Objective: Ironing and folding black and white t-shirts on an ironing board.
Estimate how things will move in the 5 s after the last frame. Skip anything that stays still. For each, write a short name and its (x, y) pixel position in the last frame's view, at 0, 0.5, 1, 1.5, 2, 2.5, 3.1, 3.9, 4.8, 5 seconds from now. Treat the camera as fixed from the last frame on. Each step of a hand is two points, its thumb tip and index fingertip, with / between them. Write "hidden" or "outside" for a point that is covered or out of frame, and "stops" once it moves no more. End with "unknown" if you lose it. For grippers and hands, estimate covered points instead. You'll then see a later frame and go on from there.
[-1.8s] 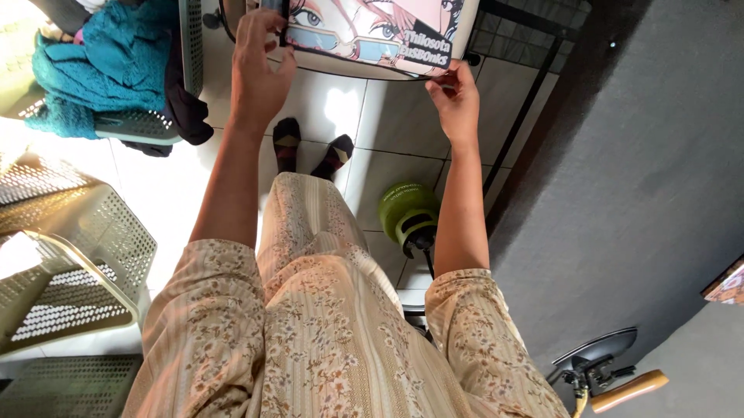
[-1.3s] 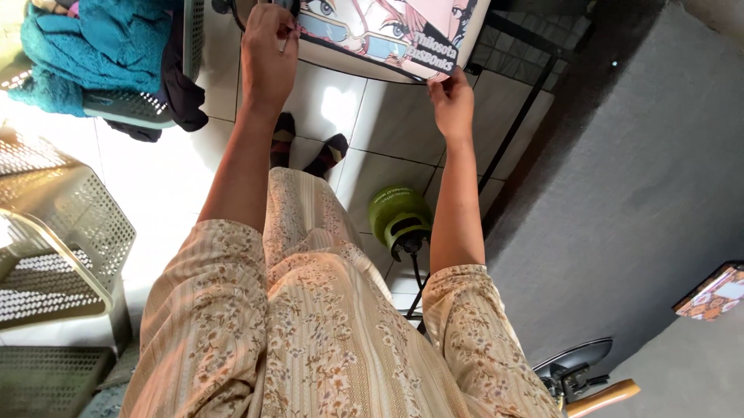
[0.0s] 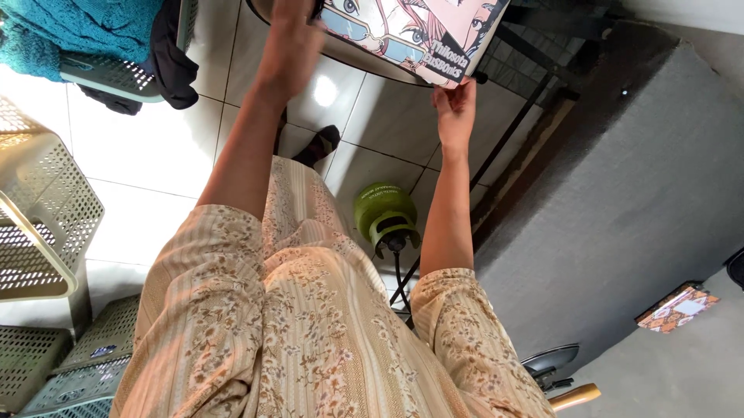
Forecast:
black t-shirt with pink anime print: (413, 26) (427, 44) (428, 44) (432, 69) (425, 88) (408, 25) stops
plain dark garment: hidden hidden hidden hidden hidden outside outside outside (132, 90) (154, 172)
left hand: (333, 28)/outside (325, 37)/(321, 11) (300, 32)/outside (295, 26)/outside (330, 28)/outside (350, 66)/(328, 26) (379, 144)/(365, 135) (309, 139)/(306, 111) (257, 177)/(259, 156) (262, 312)/(280, 299)
right hand: (440, 86)/(448, 79) (446, 90)/(447, 86) (451, 80)/(451, 72) (467, 95)/(452, 89) (497, 51)/(508, 35) outside (503, 132)/(495, 131) (540, 169)/(558, 152) (309, 153)/(285, 153) (260, 100)/(235, 111)

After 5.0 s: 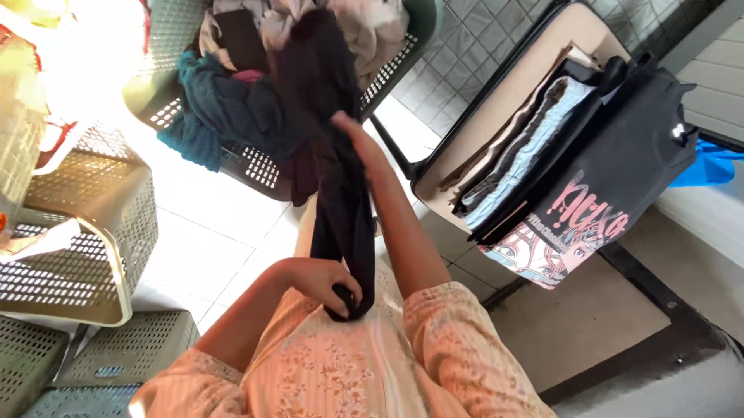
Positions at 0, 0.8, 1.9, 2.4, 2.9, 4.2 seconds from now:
plain dark garment: (337, 174) (351, 117) outside hidden hidden hidden
white Bratz sweatshirt: (370, 35) outside hidden outside outside outside
left hand: (338, 312)/(350, 302) (353, 20)/(340, 18) outside unknown
right hand: (354, 117)/(328, 123) (385, 205)/(375, 191) (545, 277)/(546, 261) outside (722, 258)/(733, 253) (589, 257)/(587, 258)

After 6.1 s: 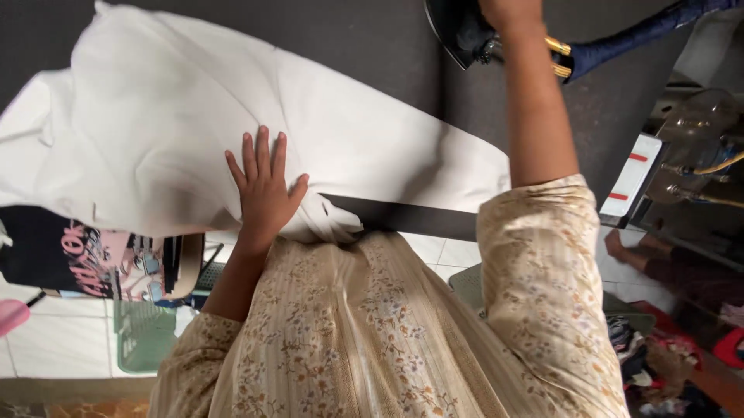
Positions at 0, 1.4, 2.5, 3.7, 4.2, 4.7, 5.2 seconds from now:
white Bratz sweatshirt: (203, 134) (203, 134) (203, 134) (209, 99) (258, 52) (214, 84) (214, 84)
black steam iron with wooden handle: (471, 26) (414, 163) (421, 147) (533, 117) (533, 117) (533, 117) (521, 68)
left hand: (305, 175)/(281, 132) (251, 152)/(241, 128) (257, 149)/(249, 129) unknown
right hand: outside/(498, 2) (412, 136)/(444, 128) (422, 117)/(452, 113) (550, 104)/(563, 101) (562, 173)/(563, 174) (457, 156)/(467, 134) (538, 24)/(577, 7)

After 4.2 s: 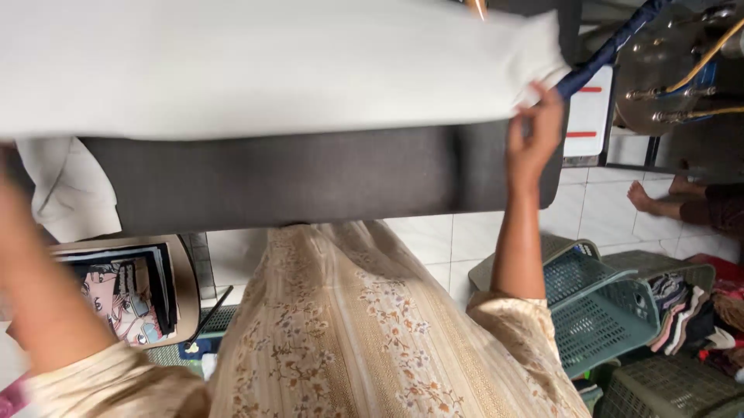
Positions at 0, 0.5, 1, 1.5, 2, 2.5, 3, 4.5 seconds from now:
white Bratz sweatshirt: (209, 70) (180, 113) stops
black steam iron with wooden handle: (470, 55) (470, 55) (457, 22) (324, 149) (268, 106) (421, 116) (333, 109) (234, 104)
left hand: (61, 165)/(43, 160) (277, 159)/(257, 130) (302, 204)/(297, 174) (270, 204)/(256, 177) (266, 202)/(262, 182) (263, 198)/(258, 181) (262, 112)/(265, 101) (162, 171)/(165, 159)
right hand: (526, 112)/(526, 111) (424, 127)/(427, 102) outside (342, 151)/(348, 125) (281, 95)/(292, 67) (439, 89)/(461, 93) (336, 112)/(349, 88) (250, 117)/(249, 93)

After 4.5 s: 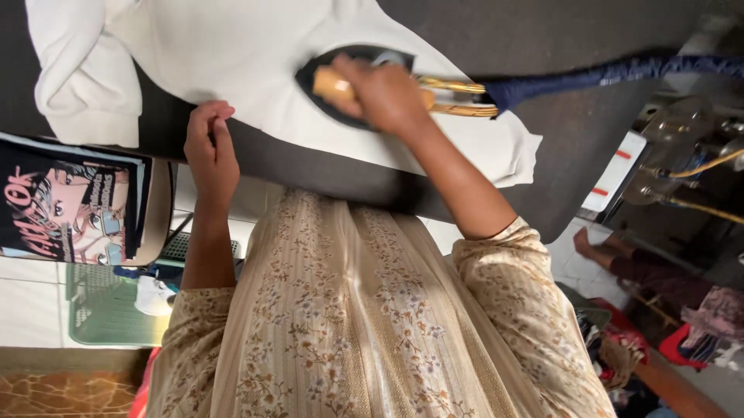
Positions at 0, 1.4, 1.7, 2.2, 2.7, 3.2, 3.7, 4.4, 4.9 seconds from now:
white Bratz sweatshirt: (238, 46) (334, 121) (317, 136) (272, 368) (209, 110) (240, 120) (235, 104) (244, 101) (244, 101)
black steam iron with wooden handle: (355, 87) (576, 116) (576, 116) (576, 116) (576, 116) (576, 116) (576, 116) (576, 116) (582, 71)
left hand: (223, 115)/(230, 102) (356, 271)/(356, 258) (218, 282)/(223, 266) unknown
right hand: (339, 90)/(350, 66) (423, 0)/outside (271, 17)/(248, 3) outside/(741, 317) (493, 177)/(515, 152) (504, 214)/(537, 183) (548, 173)/(532, 170) (532, 173)/(547, 159) (632, 29)/(623, 46)

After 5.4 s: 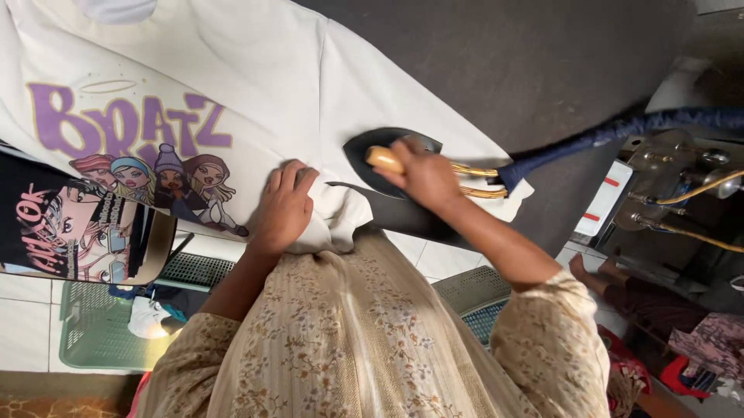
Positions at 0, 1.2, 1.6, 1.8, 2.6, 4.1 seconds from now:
white Bratz sweatshirt: (192, 110) (192, 110) (192, 110) (192, 110) (192, 110) (371, 15)
black steam iron with wooden handle: (393, 160) (418, 151) (495, 149) (411, 142) (524, 135) hidden
left hand: (305, 198)/(315, 170) (276, 74)/(273, 46) (272, 67)/(265, 37) (263, 72)/(246, 39) (271, 53)/(256, 23) unknown
right hand: (386, 163)/(405, 140) (414, 138)/(437, 134) (503, 127)/(522, 128) (397, 133)/(423, 121) (542, 103)/(559, 117) (648, 136)/(653, 137)

